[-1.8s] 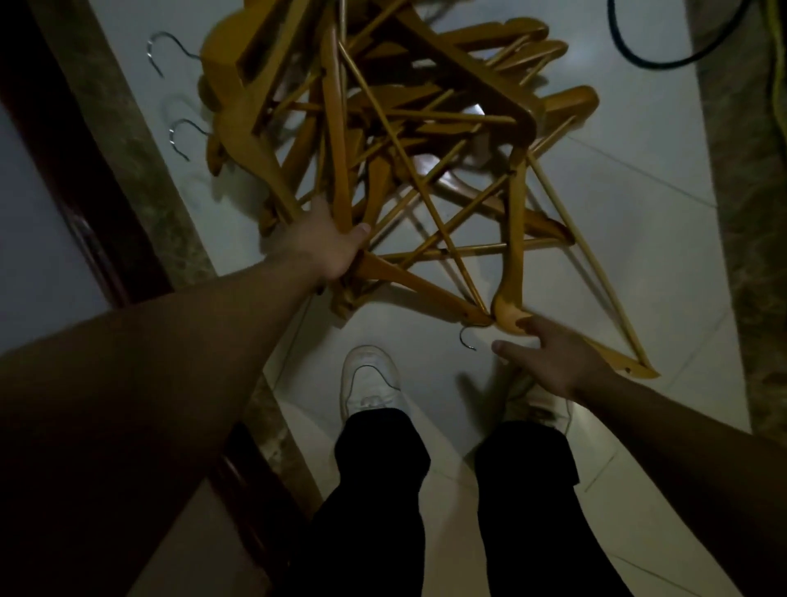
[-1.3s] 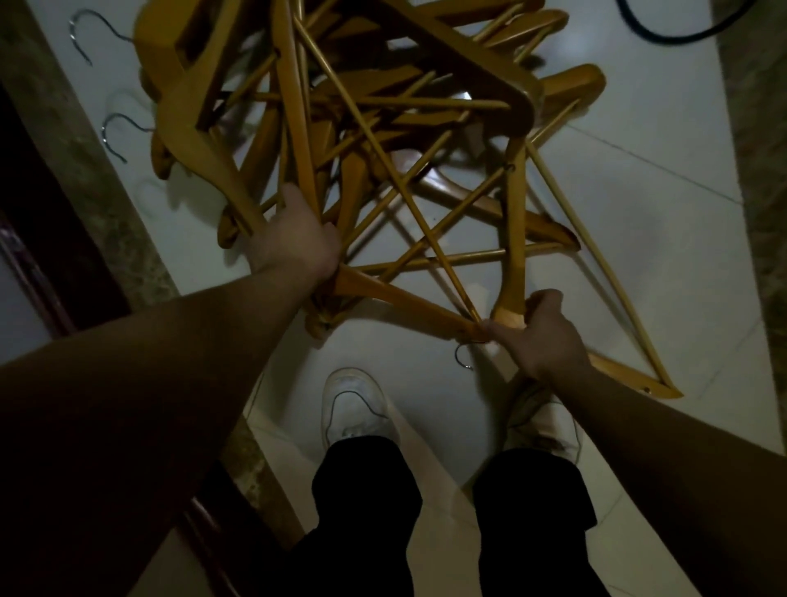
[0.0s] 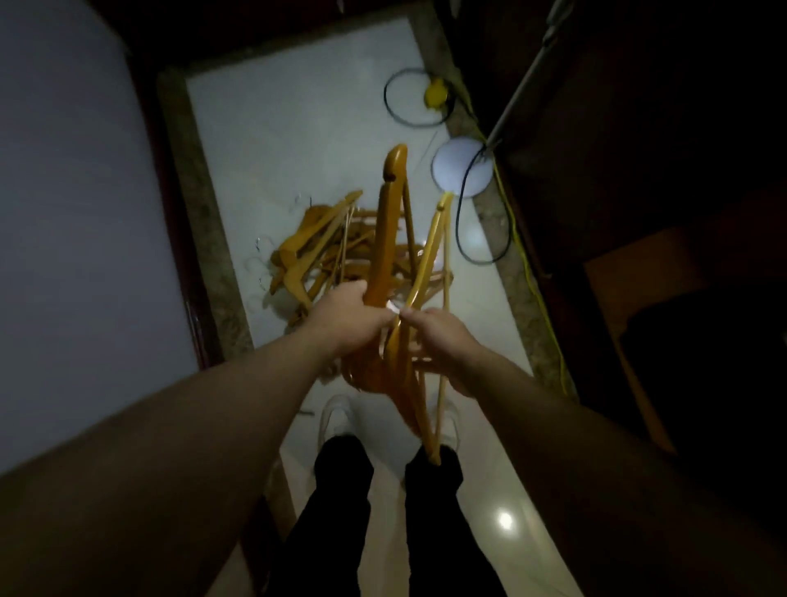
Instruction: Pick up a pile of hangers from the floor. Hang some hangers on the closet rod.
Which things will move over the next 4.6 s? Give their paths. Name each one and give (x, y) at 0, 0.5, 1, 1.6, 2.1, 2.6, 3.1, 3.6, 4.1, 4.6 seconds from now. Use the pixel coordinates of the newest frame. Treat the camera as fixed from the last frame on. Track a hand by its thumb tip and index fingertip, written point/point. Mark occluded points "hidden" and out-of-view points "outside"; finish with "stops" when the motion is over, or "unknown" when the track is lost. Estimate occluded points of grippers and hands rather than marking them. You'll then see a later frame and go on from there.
orange-brown wooden hanger: (381, 302) outside hidden hidden hidden hidden hidden hidden hidden hidden
light wooden hanger: (412, 326) outside hidden hidden hidden hidden hidden hidden hidden hidden
right hand: (401, 308)/(394, 322) outside unknown

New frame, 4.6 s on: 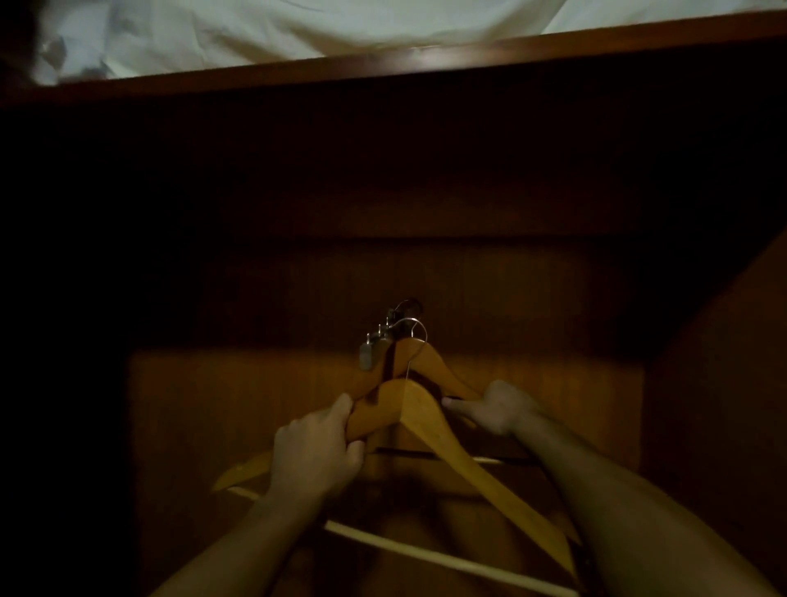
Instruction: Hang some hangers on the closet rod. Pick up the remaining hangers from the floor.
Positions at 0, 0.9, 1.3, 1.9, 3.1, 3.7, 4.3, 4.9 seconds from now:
orange-brown wooden hanger: (416, 369) (406, 387) (406, 387) (406, 387) hidden hidden hidden hidden
light wooden hanger: (401, 431) (426, 399) (411, 385) (406, 402) (274, 526) hidden hidden hidden
left hand: (363, 426)/(353, 418) (390, 400)/(382, 380) (370, 392)/(356, 372) (375, 412)/(337, 387) outside unknown
right hand: (446, 398)/(478, 418) (456, 357)/(439, 385) (427, 379)/(436, 397) (421, 403)/(434, 410) outside unknown

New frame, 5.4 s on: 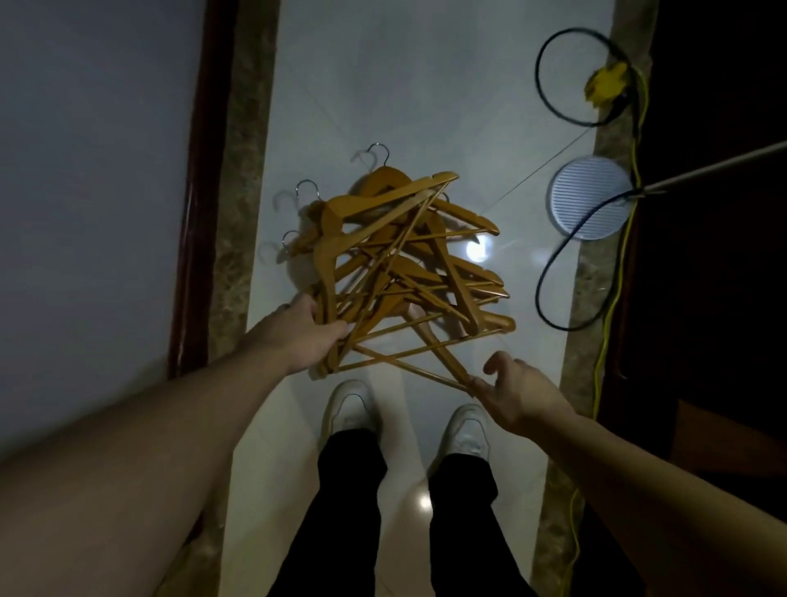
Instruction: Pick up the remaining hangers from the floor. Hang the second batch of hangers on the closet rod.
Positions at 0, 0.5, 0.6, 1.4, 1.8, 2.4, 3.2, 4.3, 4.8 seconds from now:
wide-shouldered tan wooden hanger: (350, 256) (350, 256) (345, 257) (341, 250) (335, 229) outside hidden hidden hidden
wide-shouldered golden wooden hanger: (350, 218) (350, 218) (350, 218) (345, 210) (357, 169) outside hidden hidden hidden
thick brown wooden hanger: (455, 308) (455, 308) (448, 289) (443, 282) (446, 264) (463, 123) hidden hidden hidden
left hand: (350, 321)/(319, 310) (340, 285)/(307, 271) (347, 280)/(312, 262) (336, 272)/(334, 269) (327, 254)/(313, 247) outside unknown
right hand: (465, 371)/(483, 371) (416, 282)/(427, 281) (416, 282)/(428, 280) (415, 276)/(425, 279) (426, 229)/(440, 222) outside unknown

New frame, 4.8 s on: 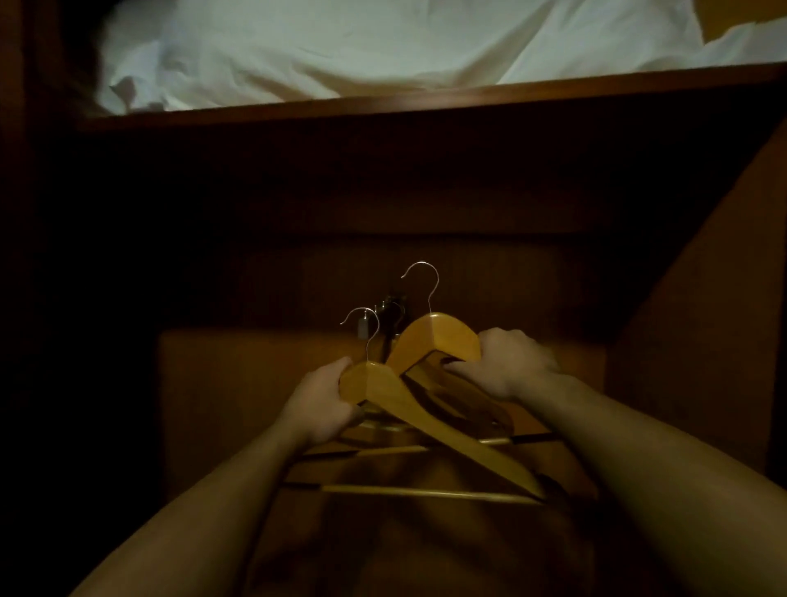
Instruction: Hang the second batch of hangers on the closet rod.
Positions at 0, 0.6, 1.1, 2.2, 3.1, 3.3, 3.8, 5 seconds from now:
wide-shouldered tan wooden hanger: (375, 406) (371, 393) (377, 396) (376, 395) (398, 370) (388, 370) (384, 379) (403, 408)
wide-shouldered golden wooden hanger: (434, 354) (424, 343) (417, 343) (403, 366) hidden hidden hidden (414, 398)
left hand: (361, 416)/(361, 392) (374, 388)/(371, 349) (379, 397)/(373, 376) (378, 397)/(370, 381) (384, 367)/(388, 356) (376, 366)/(377, 353) (381, 380)/(370, 357) (196, 496)/(153, 468)
right hand: (445, 359)/(475, 368) (428, 343)/(456, 346) (425, 343)/(446, 339) (402, 376)/(430, 382) (404, 354)/(415, 361) (395, 355)/(408, 358) (394, 362)/(417, 381) (238, 485)/(293, 490)

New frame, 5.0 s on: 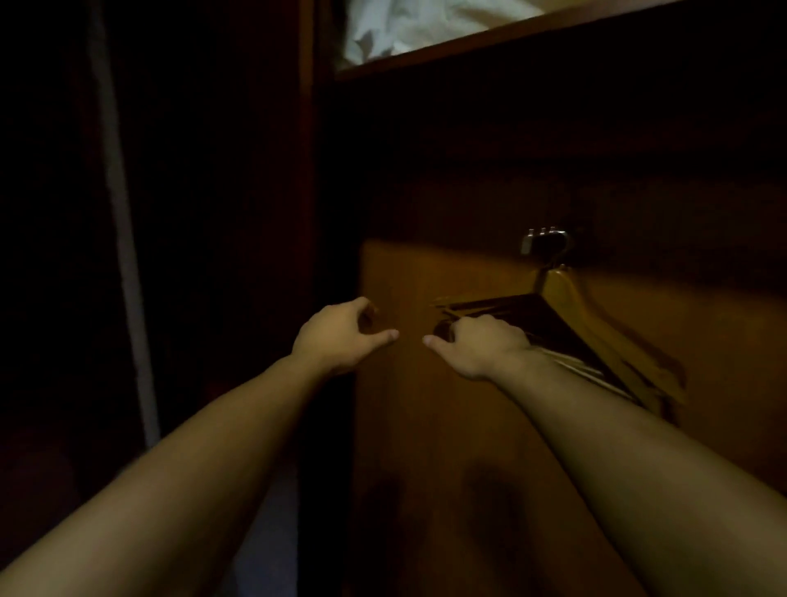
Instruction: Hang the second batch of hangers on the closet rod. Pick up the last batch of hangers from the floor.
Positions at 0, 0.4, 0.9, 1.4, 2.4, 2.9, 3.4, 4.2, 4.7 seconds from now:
left hand: (401, 330)/(377, 312) (168, 365)/(139, 340) outside outside outside outside outside outside outside
right hand: (424, 333)/(457, 353) (190, 355)/(249, 356) outside outside outside outside outside outside outside

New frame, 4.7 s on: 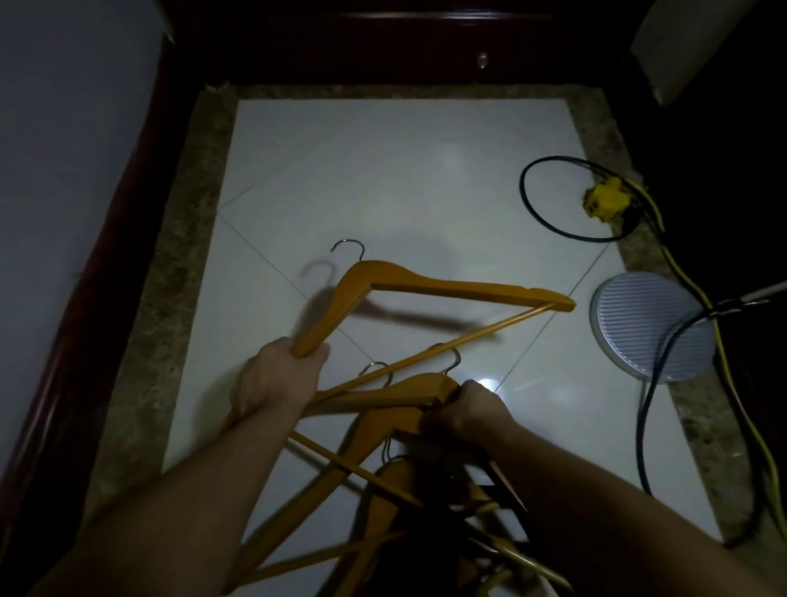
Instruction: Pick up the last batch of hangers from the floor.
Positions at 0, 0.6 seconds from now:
notched orange wooden hanger: (379, 305) (387, 267)
thick brown wooden hanger: (433, 412) (474, 353)
left hand: (326, 338)/(309, 358) (329, 283)/(297, 321)
right hand: (420, 417)/(443, 409) (474, 344)/(502, 334)

